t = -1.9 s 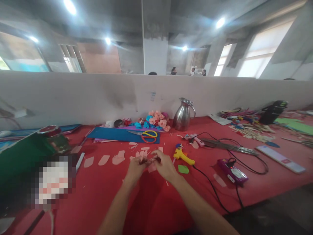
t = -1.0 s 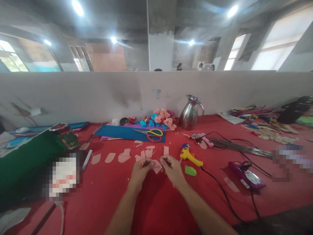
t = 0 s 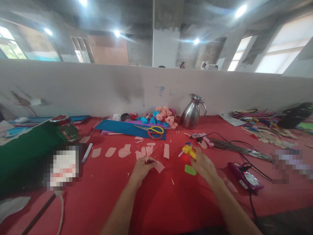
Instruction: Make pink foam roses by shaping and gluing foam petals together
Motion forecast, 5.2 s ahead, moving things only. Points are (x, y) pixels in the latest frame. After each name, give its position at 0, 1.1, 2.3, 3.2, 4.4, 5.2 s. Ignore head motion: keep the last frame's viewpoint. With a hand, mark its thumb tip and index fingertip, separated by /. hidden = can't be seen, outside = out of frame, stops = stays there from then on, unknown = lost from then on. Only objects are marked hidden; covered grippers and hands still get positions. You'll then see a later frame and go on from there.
yellow hot glue gun: (189, 151) (173, 170) (174, 168) (176, 176) (195, 155) (195, 155)
pink foam petal: (159, 166) (158, 166) (158, 166) (159, 166) (159, 142) (158, 146)
rolled pink foam rose bud: (148, 159) (153, 159) (154, 158) (154, 158) (146, 146) (149, 150)
left hand: (156, 163)/(156, 163) (155, 165)/(157, 162) (154, 166)/(157, 164) (155, 165)/(156, 164) (148, 151)/(149, 153) (152, 155)/(151, 154)
right hand: (194, 159)/(194, 150) (174, 177)/(175, 182) (173, 173)/(177, 180) (178, 187)/(179, 181) (162, 139)/(159, 140) (161, 144)/(159, 144)

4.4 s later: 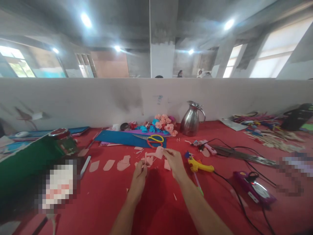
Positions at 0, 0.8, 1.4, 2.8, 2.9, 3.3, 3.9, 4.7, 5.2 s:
pink foam petal: (159, 153) (158, 157) (156, 159) (155, 162) (155, 162) (155, 161) (157, 163) (149, 160) (149, 159)
rolled pink foam rose bud: (146, 158) (149, 162) (151, 164) (152, 164) (152, 164) (153, 163) (155, 166) (147, 163) (147, 163)
left hand: (148, 163)/(149, 166) (152, 167)/(152, 167) (153, 168)/(152, 167) (153, 167)/(151, 165) (153, 168)/(152, 166) (153, 168)/(152, 165) (157, 170)/(156, 166) (146, 165)/(147, 165) (148, 166)/(147, 163)
right hand: (162, 149)/(159, 151) (161, 155)/(159, 155) (159, 157)/(156, 159) (158, 159)/(157, 161) (158, 159)/(156, 161) (156, 162)/(156, 160) (158, 160)/(159, 164) (152, 168)/(148, 169) (151, 169)/(147, 170)

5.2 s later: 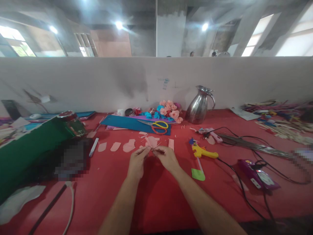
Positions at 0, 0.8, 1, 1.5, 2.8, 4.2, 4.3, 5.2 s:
left hand: (151, 149)/(151, 147) (152, 149)/(151, 150) (152, 149)/(151, 150) (153, 150)/(151, 150) (153, 151)/(149, 152) (152, 150)/(152, 151) (152, 150)/(152, 149) (155, 152)/(155, 152)
right hand: (154, 151)/(150, 153) (153, 154)/(150, 156) (153, 154)/(150, 155) (153, 155)/(149, 156) (152, 158)/(149, 160) (150, 157)/(149, 161) (150, 156)/(149, 160) (158, 147)/(157, 148)

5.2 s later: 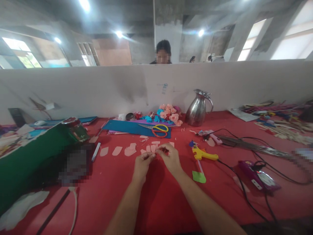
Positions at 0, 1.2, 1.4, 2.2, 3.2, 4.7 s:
rolled pink foam rose bud: (154, 152) (154, 151) (151, 150) (144, 154) (145, 148) (143, 143)
left hand: (156, 155)/(156, 155) (157, 155)/(156, 156) (155, 154)/(155, 153) (139, 147)/(138, 149) (148, 151)/(150, 151) (145, 149)/(145, 147)
right hand: (158, 150)/(158, 151) (164, 145)/(163, 147) (167, 148)/(164, 143) (156, 158)/(152, 159) (151, 158)/(147, 156) (245, 181)/(242, 179)

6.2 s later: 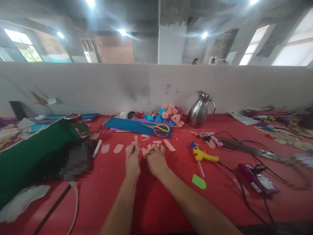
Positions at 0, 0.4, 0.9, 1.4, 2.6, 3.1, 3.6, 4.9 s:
rolled pink foam rose bud: hidden (138, 144) (139, 144) (132, 144) (138, 145) (134, 146) (132, 145) (139, 152)
pink foam petal: hidden hidden hidden hidden (131, 149) (128, 147) (126, 146) (153, 148)
right hand: (149, 157)/(147, 159) (151, 156)/(149, 157) (151, 156)/(150, 157) (150, 158)/(149, 157) (150, 155)/(146, 153) (153, 154)/(148, 153) (153, 154)/(148, 153) (157, 145)/(157, 148)

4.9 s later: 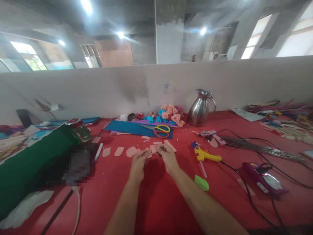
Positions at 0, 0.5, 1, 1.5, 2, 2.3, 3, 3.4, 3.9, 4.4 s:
right hand: (157, 146)/(157, 149) (157, 146)/(157, 150) (157, 147)/(158, 154) (155, 150)/(155, 152) (156, 151)/(152, 149) (156, 152)/(149, 148) stops

